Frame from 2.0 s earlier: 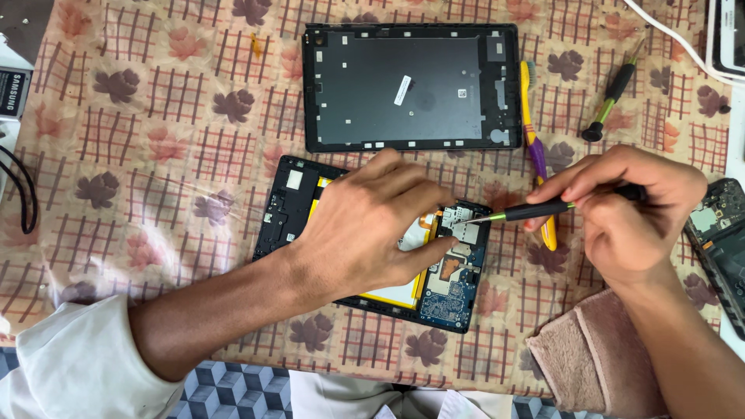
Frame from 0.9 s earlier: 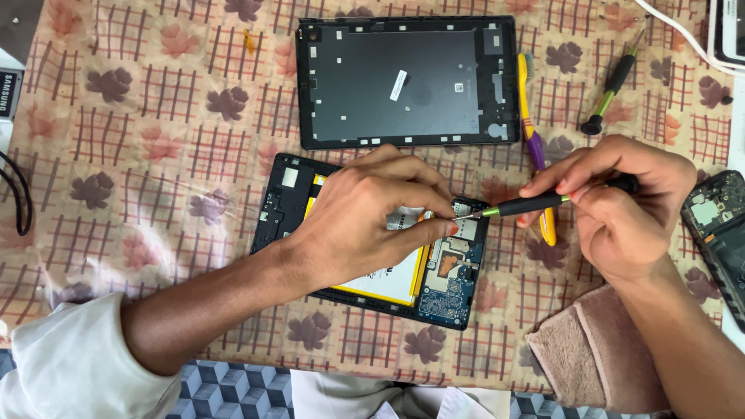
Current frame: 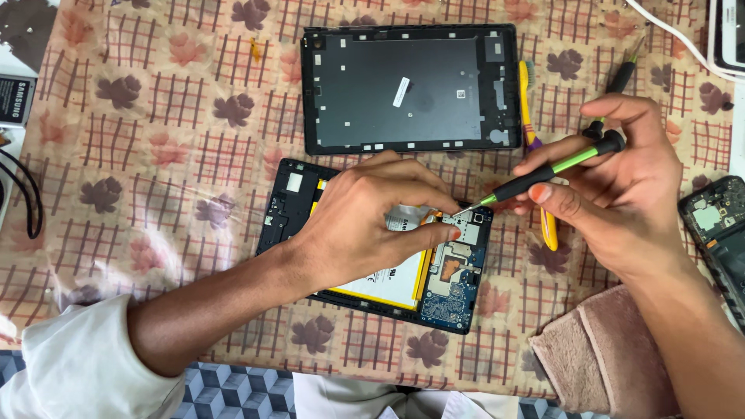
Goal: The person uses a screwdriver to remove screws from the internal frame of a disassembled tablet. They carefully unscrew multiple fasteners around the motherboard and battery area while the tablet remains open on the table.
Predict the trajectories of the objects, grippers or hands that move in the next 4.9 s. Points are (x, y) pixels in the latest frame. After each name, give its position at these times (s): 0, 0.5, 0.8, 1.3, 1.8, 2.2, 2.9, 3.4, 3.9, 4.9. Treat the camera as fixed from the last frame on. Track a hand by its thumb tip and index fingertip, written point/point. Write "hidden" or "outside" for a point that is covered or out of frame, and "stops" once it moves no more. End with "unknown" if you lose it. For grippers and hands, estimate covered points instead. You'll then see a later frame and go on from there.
black and green screwdriver: (542, 175) (559, 157) (577, 173) (559, 221) (550, 219) (552, 220) (531, 230) (545, 216) (550, 218) (522, 231)
left hand: (448, 239)/(450, 215) (445, 227)/(445, 215) (442, 235)/(435, 226) stops
right hand: (542, 185)/(585, 120) (567, 156)/(614, 87) (567, 169)/(658, 118) (540, 235)/(556, 209) (533, 236)/(536, 207) (533, 234)/(538, 205) (524, 248)/(601, 227) (539, 228)/(607, 172) (541, 236)/(612, 180) (502, 253)/(524, 220)

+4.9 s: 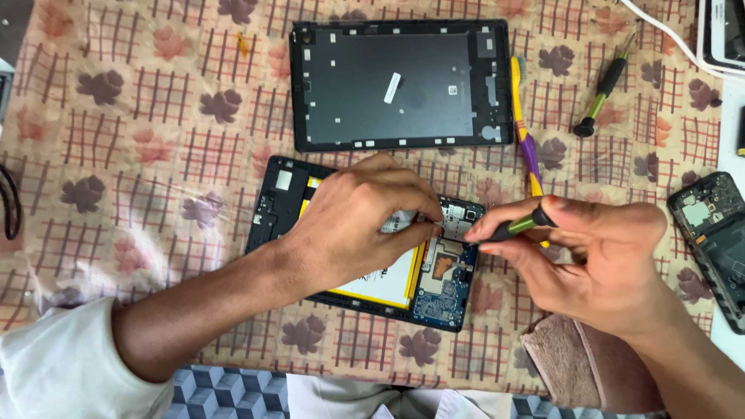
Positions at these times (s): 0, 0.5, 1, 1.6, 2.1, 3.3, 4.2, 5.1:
black and green screwdriver: (514, 227) (503, 223) (515, 223) (515, 215) (509, 222) (598, 145) (579, 130) (641, 122)
left hand: (428, 234)/(429, 222) (428, 230)/(429, 222) (430, 230)/(431, 224) (433, 229)/(434, 220) (431, 226)/(435, 217) (392, 108)/(392, 96) (380, 97)/(385, 95) (477, 193)/(472, 196)
right hand: (495, 250)/(517, 216) (494, 255)/(508, 185) (484, 255)/(507, 217) (509, 236)/(516, 224) (524, 219)/(497, 220) (550, 167)/(686, 123) (527, 152)/(646, 101) (609, 134)/(732, 86)

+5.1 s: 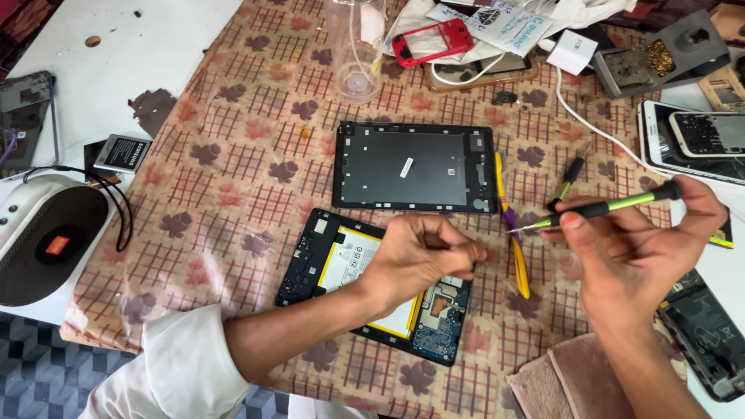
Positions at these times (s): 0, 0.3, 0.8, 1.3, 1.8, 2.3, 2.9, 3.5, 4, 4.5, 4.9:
black and green screwdriver: (598, 209) (566, 236) (564, 254) (554, 258) (527, 282) (563, 259) (505, 271) (504, 272) (514, 286) (510, 291) (508, 296)
left hand: (472, 255)/(469, 258) (462, 242)/(440, 223) (459, 229)/(438, 215) (455, 232)/(440, 226) (454, 230)/(431, 231) (450, 226)/(454, 220) (438, 207)/(446, 202) (440, 212)/(450, 210) (463, 257)/(464, 229) stops
right hand: (574, 216)/(659, 188) (538, 239)/(624, 215) (533, 256)/(610, 251) (526, 258)/(601, 260) (500, 275)/(559, 293) (531, 258)/(608, 260) (483, 285)/(529, 251) (482, 285)/(527, 252) (495, 298)/(538, 261) (492, 306)/(529, 269) (490, 312)/(524, 273)

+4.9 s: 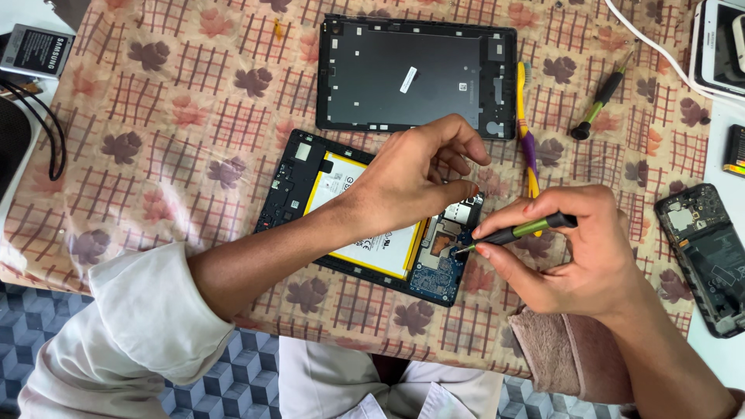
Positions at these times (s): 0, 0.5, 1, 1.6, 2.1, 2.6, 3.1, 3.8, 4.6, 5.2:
black and green screwdriver: (517, 232) (507, 233) (485, 247) (498, 238) (504, 234) (484, 247) (502, 229) (497, 244) (613, 177) (538, 197)
left hand: (472, 191)/(475, 160) (469, 197)/(477, 162) (470, 188)/(478, 159) (470, 188)/(475, 163) (470, 184)/(474, 162) (470, 184)/(474, 163) (471, 184)/(476, 162) (468, 180)/(475, 162) (461, 172)/(469, 156) (408, 182)/(449, 116)
right hand: (493, 249)/(540, 205) (497, 255)/(509, 208) (468, 255)/(489, 212) (505, 245)/(507, 240) (477, 264)/(511, 223) (468, 269)/(499, 250) (497, 250)/(494, 224) (473, 261)/(475, 241) (558, 189)/(567, 162) (539, 204)/(590, 175)

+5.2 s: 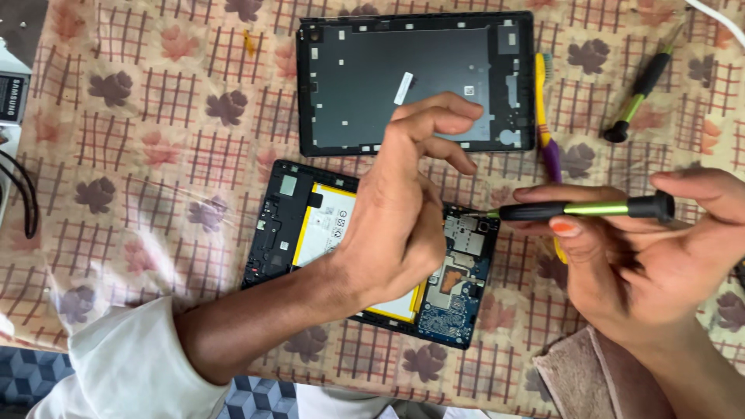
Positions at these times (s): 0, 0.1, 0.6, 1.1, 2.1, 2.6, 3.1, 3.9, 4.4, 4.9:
black and green screwdriver: (566, 209) (563, 210) (590, 214) (590, 238) (589, 212) (588, 240) (549, 247) (548, 185) (537, 216) (515, 218)
left hand: (412, 201)/(453, 130) (413, 205)/(453, 131) (413, 212)/(450, 125) (413, 214)/(449, 129) (410, 206)/(444, 125) (412, 207)/(449, 128) (415, 204)/(452, 128) (409, 192)/(445, 119) (408, 197)/(449, 121) (408, 184)/(438, 116)
right hand: (567, 217)/(630, 184) (564, 212)/(632, 182) (581, 218)/(673, 168) (586, 236)/(661, 199) (586, 215)/(659, 167) (581, 238)/(646, 185) (565, 240)/(613, 192) (554, 181)/(597, 147) (536, 214)/(583, 182) (464, 249)/(506, 218)

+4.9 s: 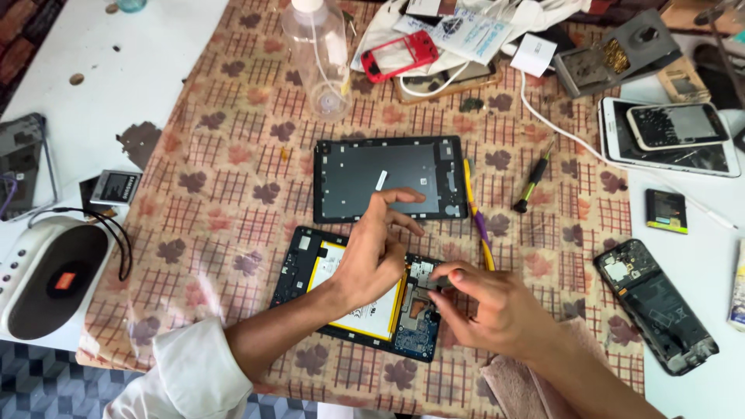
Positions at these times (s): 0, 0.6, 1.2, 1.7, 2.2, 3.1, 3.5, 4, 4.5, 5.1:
black and green screwdriver: (465, 270) (453, 274) (474, 250) (498, 226) (491, 227) (512, 199) (650, 314) (613, 343) (636, 316) (393, 250)
tablet back cover: (391, 179) (391, 179) (381, 166) (367, 135) (416, 85) (388, 184) stops
opened tablet with exposed battery: (360, 293) (360, 293) (360, 293) (360, 293) (360, 293) (358, 286) (380, 293) (410, 303) (430, 286) (422, 290)
left hand: (389, 246)/(406, 200) (405, 244)/(414, 215) (375, 207)/(398, 182) (349, 106)/(374, 71) (361, 62)/(396, 33) (390, 341)/(393, 245) (428, 349)/(420, 252) (461, 355)/(435, 264) (508, 404)/(487, 333) (368, 324)/(324, 280)
right hand: (434, 296)/(452, 266) (443, 297)/(468, 252) (456, 266)/(500, 224) (471, 242)/(533, 198) (464, 243)/(523, 198) (482, 217)/(553, 159) (593, 328)/outside (580, 345)/(683, 324) (583, 331)/(585, 330) (392, 270)/(396, 212)

